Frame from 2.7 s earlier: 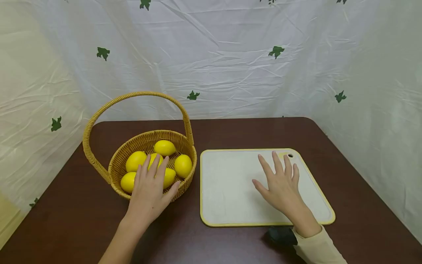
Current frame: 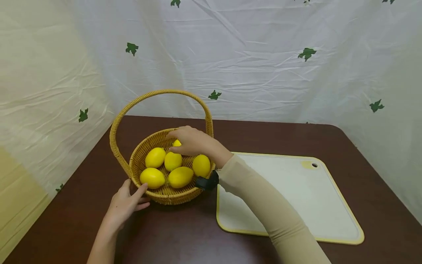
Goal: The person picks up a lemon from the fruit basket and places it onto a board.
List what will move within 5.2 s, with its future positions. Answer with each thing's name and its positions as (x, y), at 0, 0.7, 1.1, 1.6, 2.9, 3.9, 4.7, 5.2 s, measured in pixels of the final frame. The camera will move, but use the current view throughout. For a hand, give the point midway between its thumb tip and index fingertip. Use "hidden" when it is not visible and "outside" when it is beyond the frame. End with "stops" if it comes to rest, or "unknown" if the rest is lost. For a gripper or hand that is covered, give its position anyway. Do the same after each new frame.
yellow lemon: (173, 161) (171, 160) (171, 160) (176, 157) (181, 150) (202, 144) (266, 165) (299, 167)
left hand: (150, 177) (152, 181) (156, 174) (160, 171) (157, 172) (160, 172) (156, 173) (156, 174)
right hand: (176, 145) (173, 160) (173, 163) (178, 162) (184, 155) (204, 152) (267, 171) (296, 172)

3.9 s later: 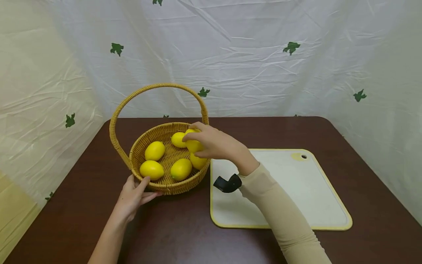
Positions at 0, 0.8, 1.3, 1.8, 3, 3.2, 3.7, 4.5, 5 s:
yellow lemon: (194, 141) (257, 158) (288, 158) (286, 165) stops
right hand: (197, 149) (258, 163) (286, 162) (287, 167) (287, 166) (286, 165) (282, 160) (252, 155) (204, 140)

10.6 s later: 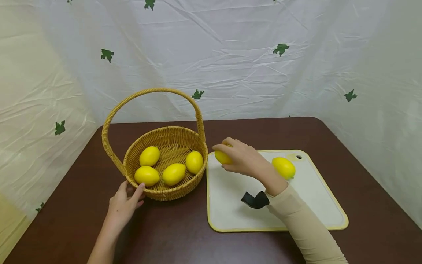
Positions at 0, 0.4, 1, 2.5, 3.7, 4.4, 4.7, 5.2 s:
yellow lemon: (224, 155) (238, 159) (247, 163) (247, 162) (247, 162) (252, 164) stops
right hand: (225, 157) (239, 160) (248, 164) (245, 164) (244, 162) (204, 156) (176, 158) (152, 149)

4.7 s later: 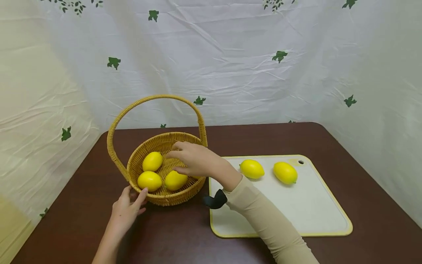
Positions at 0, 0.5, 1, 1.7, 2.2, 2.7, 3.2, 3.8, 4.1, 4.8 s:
yellow lemon: (152, 162) (152, 162) (153, 161) (158, 162) (162, 163) (161, 163) (160, 161) (160, 161) (158, 157) (159, 154)
right hand: (179, 163) (155, 154) (155, 160) (158, 167) (163, 167) (163, 167) (161, 165) (161, 163) (157, 161) (160, 158)

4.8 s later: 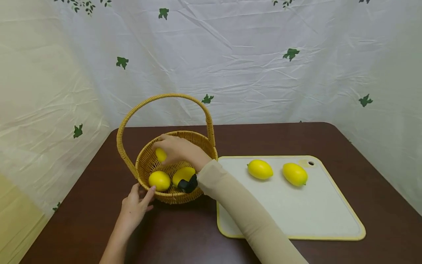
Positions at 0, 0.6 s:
yellow lemon: (164, 154) (183, 158)
right hand: (165, 157) (184, 162)

